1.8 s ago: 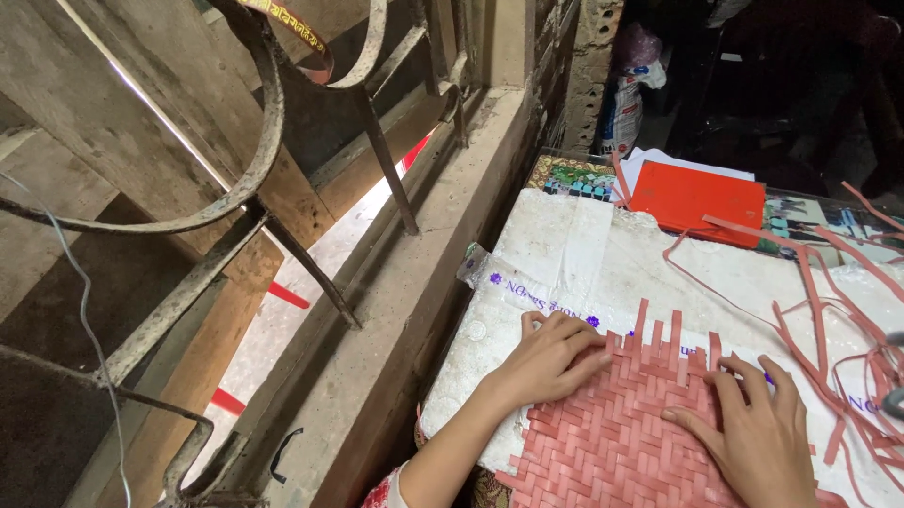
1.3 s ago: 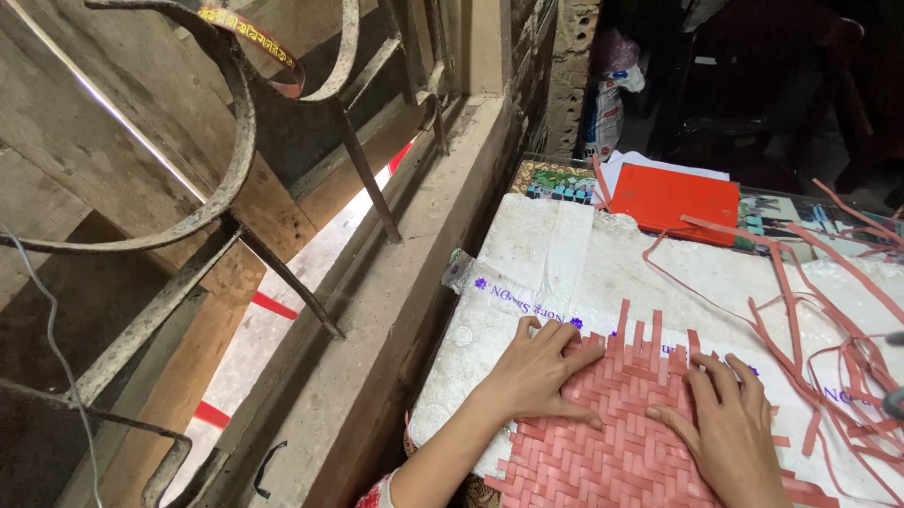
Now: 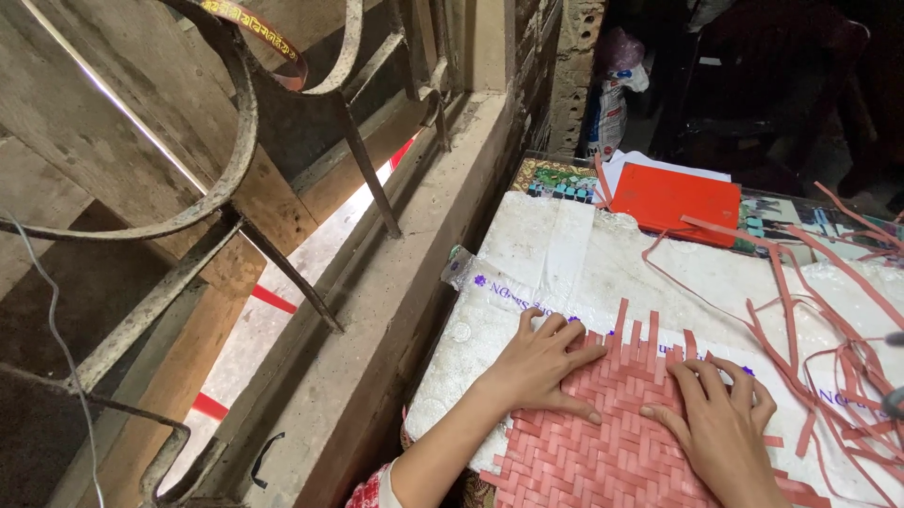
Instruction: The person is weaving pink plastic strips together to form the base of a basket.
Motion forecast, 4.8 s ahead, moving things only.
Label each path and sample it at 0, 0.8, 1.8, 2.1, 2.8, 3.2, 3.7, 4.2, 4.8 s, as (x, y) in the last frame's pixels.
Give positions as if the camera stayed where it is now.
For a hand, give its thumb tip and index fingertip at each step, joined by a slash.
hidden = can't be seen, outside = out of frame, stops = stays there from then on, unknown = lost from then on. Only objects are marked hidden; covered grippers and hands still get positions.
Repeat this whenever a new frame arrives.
pink woven basket base: (619, 439) (608, 451) (606, 439) (609, 431) (608, 432) (610, 430) (614, 416) stops
left hand: (596, 425)/(601, 348) (626, 333)/(630, 325) (641, 371)/(648, 354) (642, 360)/(642, 358) (643, 363)/(639, 361) (634, 378)/(634, 372) (615, 325)/(642, 322) (577, 305)/(604, 297) (578, 304)/(588, 310)
right hand: (646, 416)/(672, 367) (645, 413)/(670, 374) (643, 414)/(668, 373) (644, 414)/(668, 373) (646, 414)/(670, 373) (643, 409)/(671, 360) (647, 410)/(674, 350) (646, 366)/(656, 339) (643, 371)/(657, 355)

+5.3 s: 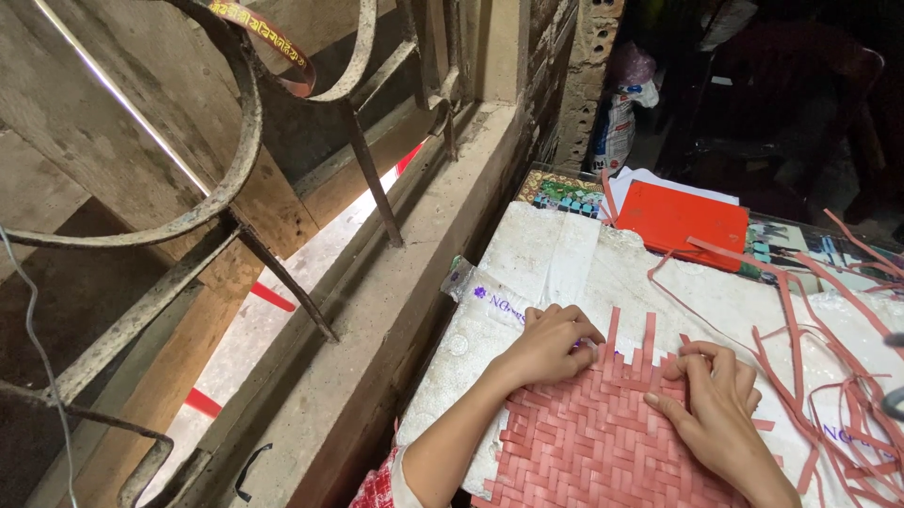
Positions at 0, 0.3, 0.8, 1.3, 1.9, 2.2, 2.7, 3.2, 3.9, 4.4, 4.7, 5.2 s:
left hand: (590, 350)/(600, 346) (597, 363)/(599, 359) (591, 369)/(583, 371) (618, 364)/(626, 350) (633, 387)/(628, 358) (633, 383)/(638, 365) (640, 383)/(639, 362) (635, 384)/(646, 325) (654, 420)/(648, 388) (654, 421)/(654, 384) (655, 421)/(666, 382) (654, 422)/(671, 379)
right hand: (650, 395)/(667, 383) (646, 396)/(660, 383) (643, 398)/(658, 386) (640, 396)/(650, 362) (696, 362)/(678, 344) (689, 372)/(667, 346) (672, 365)/(672, 356) (671, 373)/(670, 361) (669, 391)/(669, 379) (676, 404)/(675, 405) (686, 413)/(670, 402) (700, 404)/(668, 392)

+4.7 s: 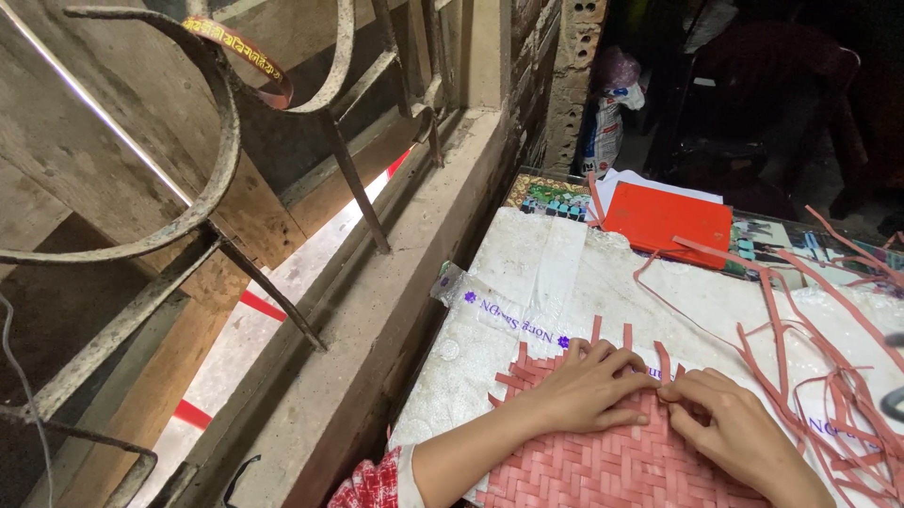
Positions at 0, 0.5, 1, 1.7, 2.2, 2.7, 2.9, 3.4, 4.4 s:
left hand: (645, 420)/(655, 382) (644, 421)/(660, 378) (646, 423)/(652, 381) (648, 423)/(649, 374) (648, 424)/(648, 376) (648, 421)/(667, 366) (646, 420)/(664, 373) (646, 420)/(658, 385) (644, 420)/(655, 381)
right hand: (676, 411)/(660, 401) (689, 403)/(659, 391) (652, 392)/(661, 388) (658, 384)/(658, 385) (661, 383)/(653, 379) (682, 386)/(673, 374) (680, 424)/(692, 404) (673, 426)/(686, 403) (678, 425)/(704, 417)

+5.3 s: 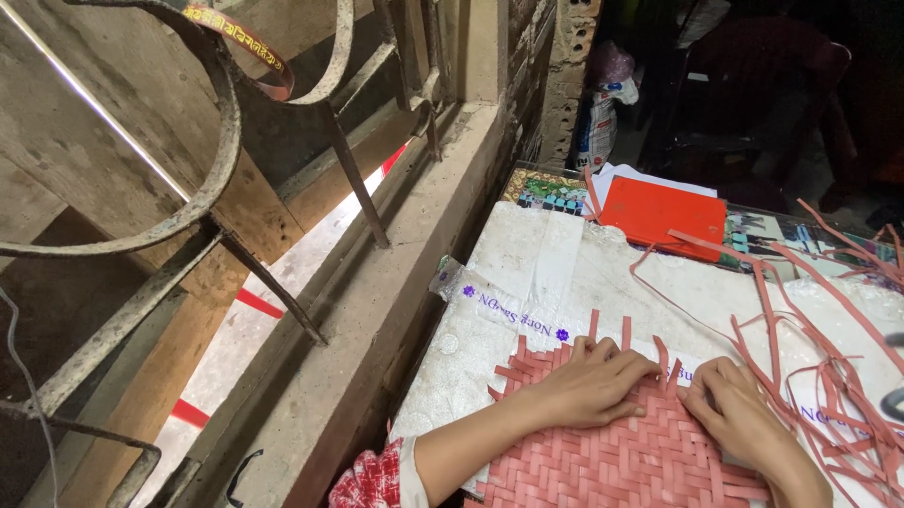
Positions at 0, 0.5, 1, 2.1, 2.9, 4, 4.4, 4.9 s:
left hand: (643, 409)/(654, 371) (644, 409)/(655, 371) (643, 409)/(654, 369) (638, 470)/(656, 393) (640, 471)/(657, 387) (655, 382)/(651, 375) stops
right hand: (682, 391)/(701, 410) (690, 385)/(698, 396) (699, 392)/(693, 398) (670, 435)/(686, 367) (676, 413)/(662, 391) (666, 427)/(685, 402) (668, 427)/(686, 404) (666, 426)/(678, 401)

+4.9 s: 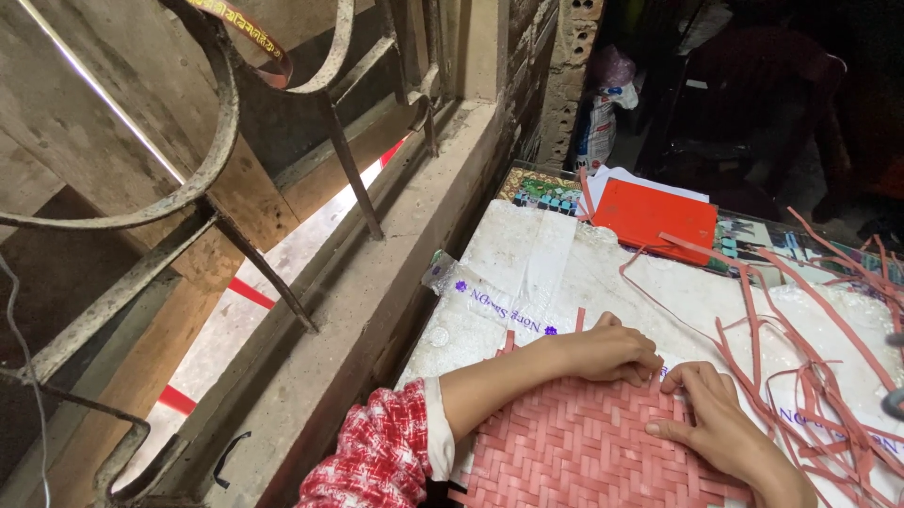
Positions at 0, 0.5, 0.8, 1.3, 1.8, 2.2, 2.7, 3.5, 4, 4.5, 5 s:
left hand: (635, 375)/(632, 376) (629, 393)/(640, 388) (624, 401)/(636, 396) (623, 415)/(648, 372) (604, 445)/(600, 356) (600, 452)/(592, 366) (577, 442)/(581, 347) (576, 444)/(579, 347) (610, 407)/(602, 341) (591, 369)/(595, 360) (601, 365)/(592, 379)
right hand: (647, 422)/(660, 399) (647, 424)/(653, 373) (649, 424)/(653, 371) (648, 426)/(650, 360) (650, 424)/(662, 349) (649, 425)/(660, 348) (653, 428)/(626, 372) (645, 421)/(625, 375) (672, 448)/(651, 399) (617, 416)/(612, 373) (614, 414)/(604, 377)

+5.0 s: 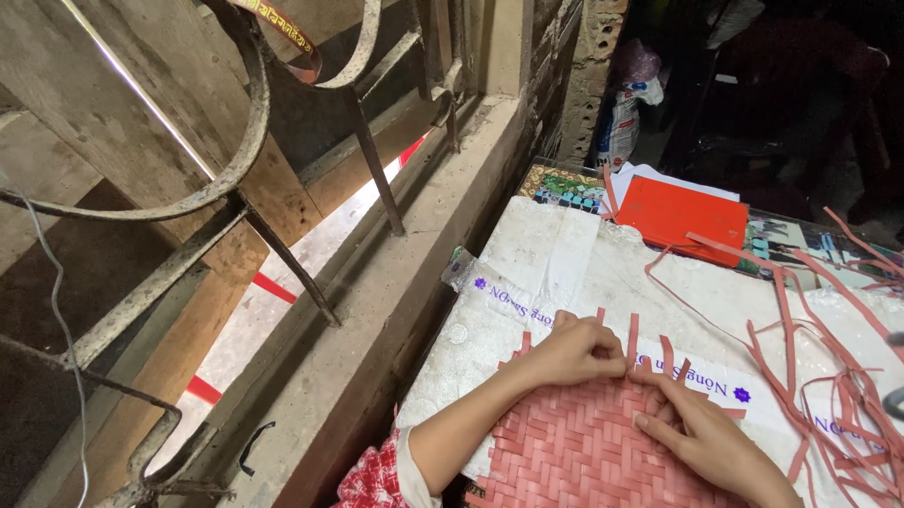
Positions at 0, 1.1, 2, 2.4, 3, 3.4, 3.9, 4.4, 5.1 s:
left hand: (624, 366)/(614, 380) (632, 374)/(622, 370) (626, 373)/(618, 375) (620, 390)/(615, 378) (610, 413)/(619, 373) (611, 413)/(615, 374) (612, 413)/(620, 380) (612, 409)/(616, 384) (630, 403)/(631, 360)
right hand: (637, 416)/(626, 379) (637, 416)/(629, 376) (635, 417)/(629, 370) (635, 418)/(631, 374) (636, 424)/(622, 383) (634, 425)/(621, 383) (642, 428)/(628, 384) (644, 431)/(625, 379) (703, 370)/(700, 352)

